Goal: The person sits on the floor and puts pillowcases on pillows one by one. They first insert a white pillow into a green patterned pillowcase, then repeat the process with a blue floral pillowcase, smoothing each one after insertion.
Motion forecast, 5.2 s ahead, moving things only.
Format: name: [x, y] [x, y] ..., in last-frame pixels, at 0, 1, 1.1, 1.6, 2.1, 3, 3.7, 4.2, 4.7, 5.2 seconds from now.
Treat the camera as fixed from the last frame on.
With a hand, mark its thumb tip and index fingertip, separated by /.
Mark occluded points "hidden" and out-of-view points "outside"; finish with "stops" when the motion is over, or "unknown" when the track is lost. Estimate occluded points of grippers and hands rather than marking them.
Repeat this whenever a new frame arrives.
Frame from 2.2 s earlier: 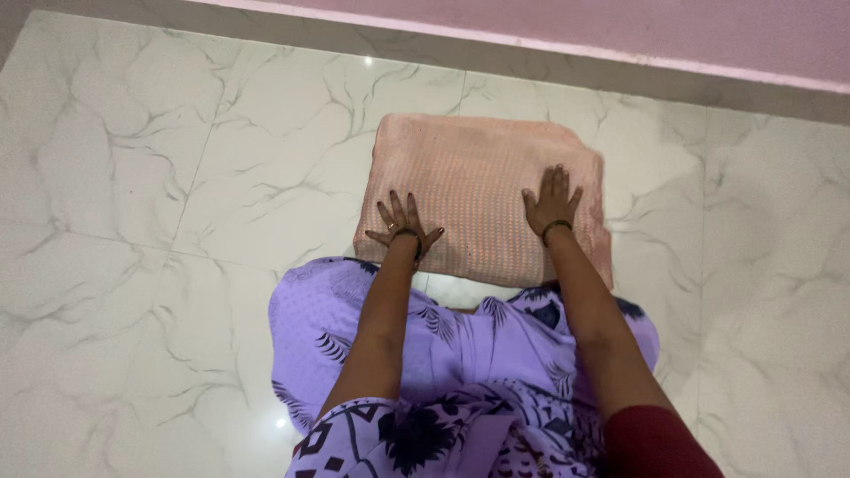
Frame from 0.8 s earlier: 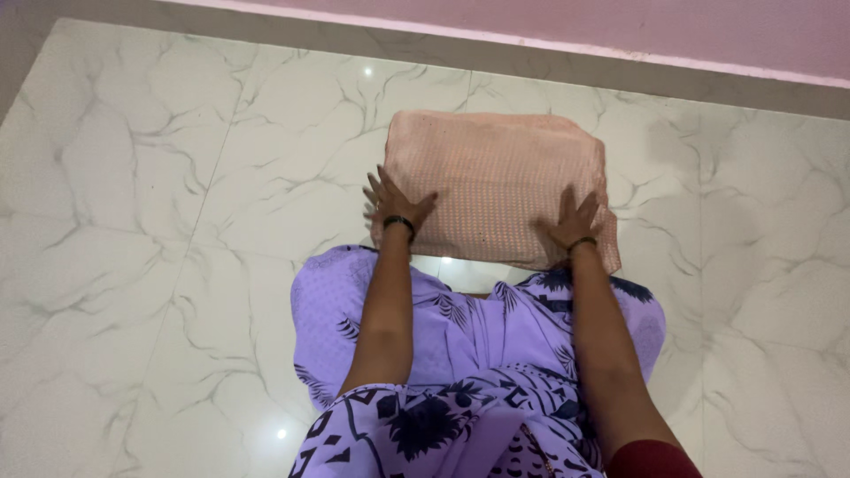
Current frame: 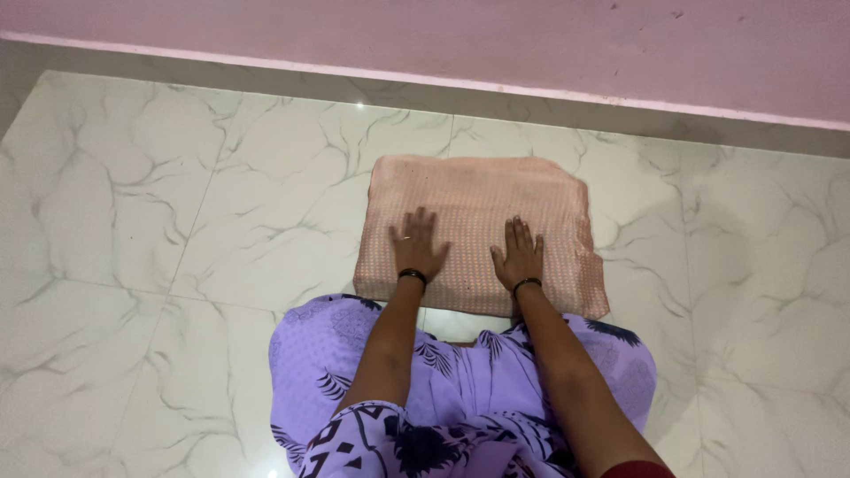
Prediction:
peach checked pillow: [478, 235] [478, 235] [478, 235] [478, 235] [478, 235] [467, 245] [704, 371] outside outside outside
white pillow: hidden [199, 416] [199, 416] [199, 416] [199, 416] [199, 416] [199, 416] [199, 416] [199, 416] outside
left hand: [445, 241]/[428, 211] [416, 168]/[386, 150] [435, 172]/[412, 145] [429, 161]/[409, 146] [521, 226]/[519, 204] [392, 251]/[350, 256] [458, 274]/[454, 265] [463, 285]/[456, 275] [304, 294]/[286, 276] [221, 441]/[197, 433]
right hand: [494, 246]/[511, 220] [493, 241]/[509, 215] [493, 241]/[509, 215] [491, 238]/[508, 212] [494, 242]/[512, 217] [542, 251]/[560, 263] [736, 431]/[739, 458] outside [672, 348]/[677, 339] [330, 391]/[322, 386]

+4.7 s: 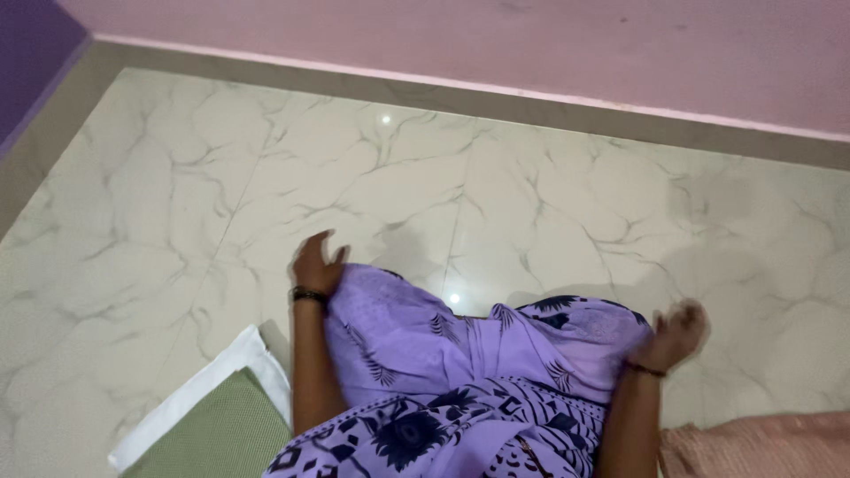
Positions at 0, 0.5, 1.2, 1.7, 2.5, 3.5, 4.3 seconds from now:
white pillow: [210, 418] [232, 455] [277, 331] [266, 294] [471, 192] [479, 194] [481, 199]
green patterned pillowcase: [219, 436] [208, 474] [226, 321] [238, 266] [464, 181] [489, 182] [488, 179]
left hand: [343, 252]/[328, 236] [258, 386]/[237, 378] [345, 248]/[338, 239] [230, 315]/[177, 349] [406, 239]/[400, 223] [416, 247]/[403, 217] [419, 218]/[412, 215]
right hand: [688, 311]/[693, 302] [366, 327]/[360, 323] [390, 265]/[386, 263] [374, 250]/[384, 235] [570, 218]/[594, 217] [560, 254]/[563, 245] [582, 215]/[584, 213]

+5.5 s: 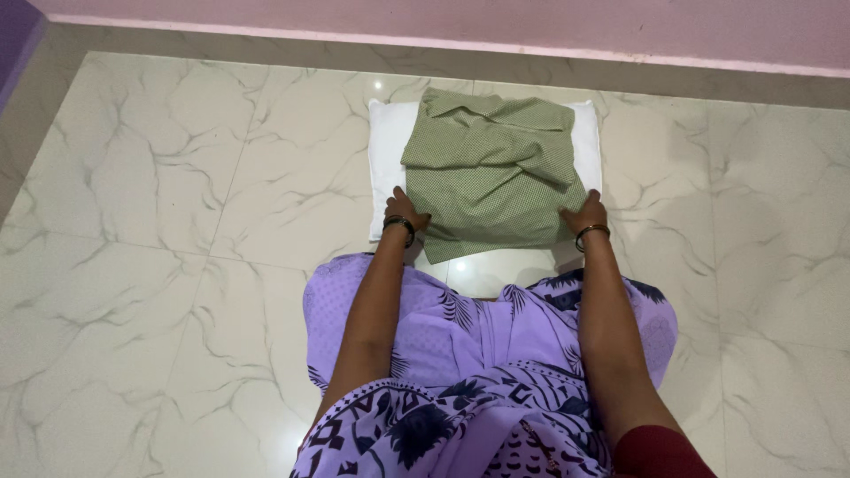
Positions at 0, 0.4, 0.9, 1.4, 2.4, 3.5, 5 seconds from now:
white pillow: [485, 170] [485, 170] [481, 169] [464, 186] [489, 179] stops
green patterned pillowcase: [491, 173] [489, 170] [458, 172] [455, 157] [480, 158] [457, 157] [483, 170]
left hand: [430, 218]/[397, 193] [420, 207]/[413, 202] [423, 198]/[372, 186] [425, 180]/[373, 154] [490, 228]/[477, 202] [392, 189]/[392, 187] [411, 221]/[400, 208]
right hand: [556, 208]/[593, 188] [542, 205]/[540, 204] [553, 198]/[576, 180] [516, 251]/[514, 247] [518, 241]/[527, 243] [526, 157]/[527, 149] [601, 196]/[601, 186]

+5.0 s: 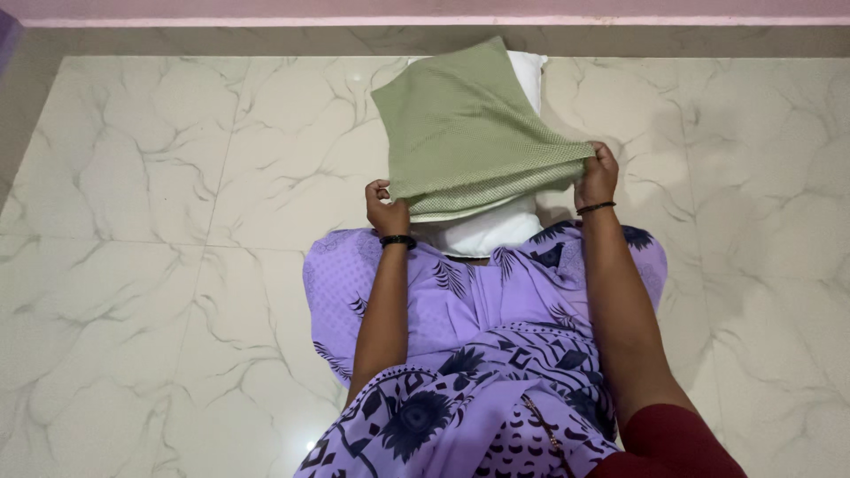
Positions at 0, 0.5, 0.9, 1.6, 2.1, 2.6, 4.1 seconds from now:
green patterned pillowcase: [465, 139] [461, 142] [455, 157] [461, 162] [454, 172] [450, 174] [472, 191]
left hand: [398, 198]/[386, 186] [390, 188]/[382, 175] [356, 181]/[351, 178] [381, 179]/[380, 174] [366, 171]/[356, 165] [356, 176]/[344, 180] [392, 181]/[381, 167]
right hand: [584, 154]/[583, 144] [573, 156]/[571, 144] [526, 218]/[529, 206] [547, 185]/[545, 178] [517, 203]/[519, 188] [514, 232]/[508, 214] [561, 171]/[556, 149]

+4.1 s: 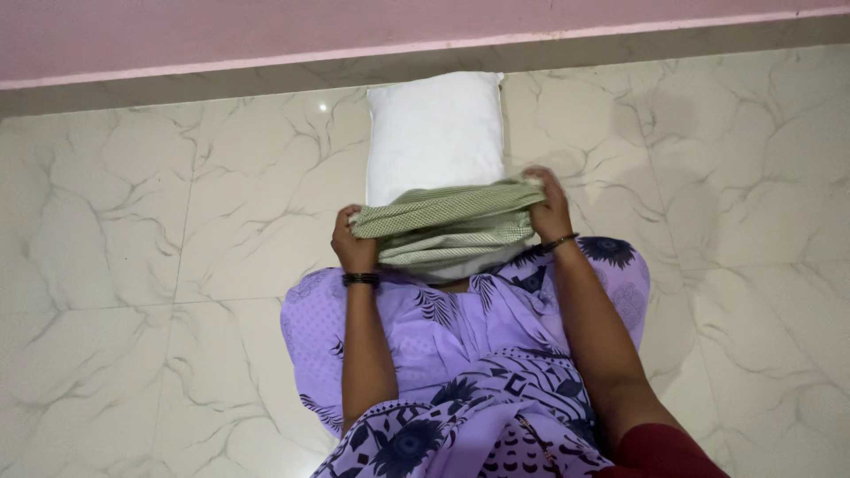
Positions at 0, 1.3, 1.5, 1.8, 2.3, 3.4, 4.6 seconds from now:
white pillow: [438, 173] [438, 173] [438, 173] [438, 173] [438, 173] [461, 271] [464, 234]
green patterned pillowcase: [449, 223] [463, 229] [445, 222] [450, 233] [452, 219] [437, 205] hidden
left hand: [369, 220]/[357, 207] [379, 227]/[376, 225] [345, 231]/[352, 240] [383, 242]/[356, 225] [382, 224]/[371, 204] [332, 166]/[319, 135] [382, 147]/[379, 156]
right hand: [532, 196]/[526, 175] [525, 209]/[532, 205] [529, 199]/[542, 207] [517, 228]/[530, 202] [516, 195]/[516, 190] [538, 181]/[536, 184] [489, 124]/[488, 121]

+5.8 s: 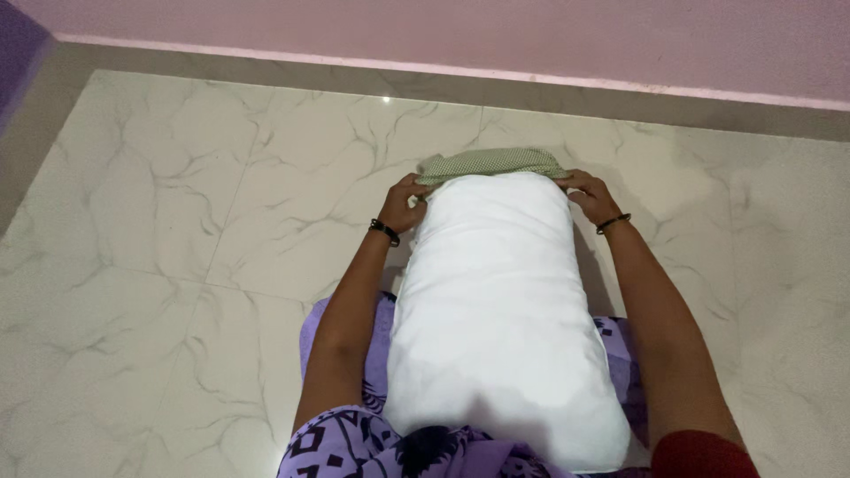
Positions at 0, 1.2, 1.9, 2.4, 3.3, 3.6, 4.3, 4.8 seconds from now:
green patterned pillowcase: [491, 163] [495, 177] [490, 211] [485, 219] [491, 204] [485, 202] [486, 218] [484, 216]
left hand: [423, 203]/[436, 186] [437, 204]/[434, 191] [460, 237]/[453, 217] [429, 260]/[433, 233] [450, 229]/[437, 206] [464, 243]/[450, 214] [461, 253]/[469, 220] [414, 242]/[416, 227]
right hand: [564, 194]/[555, 183] [558, 199]/[551, 204] [537, 235]/[536, 220] [553, 245]/[549, 230] [544, 243]/[550, 221] [541, 233]/[540, 220] [488, 260]/[487, 251] [555, 251]/[551, 238]

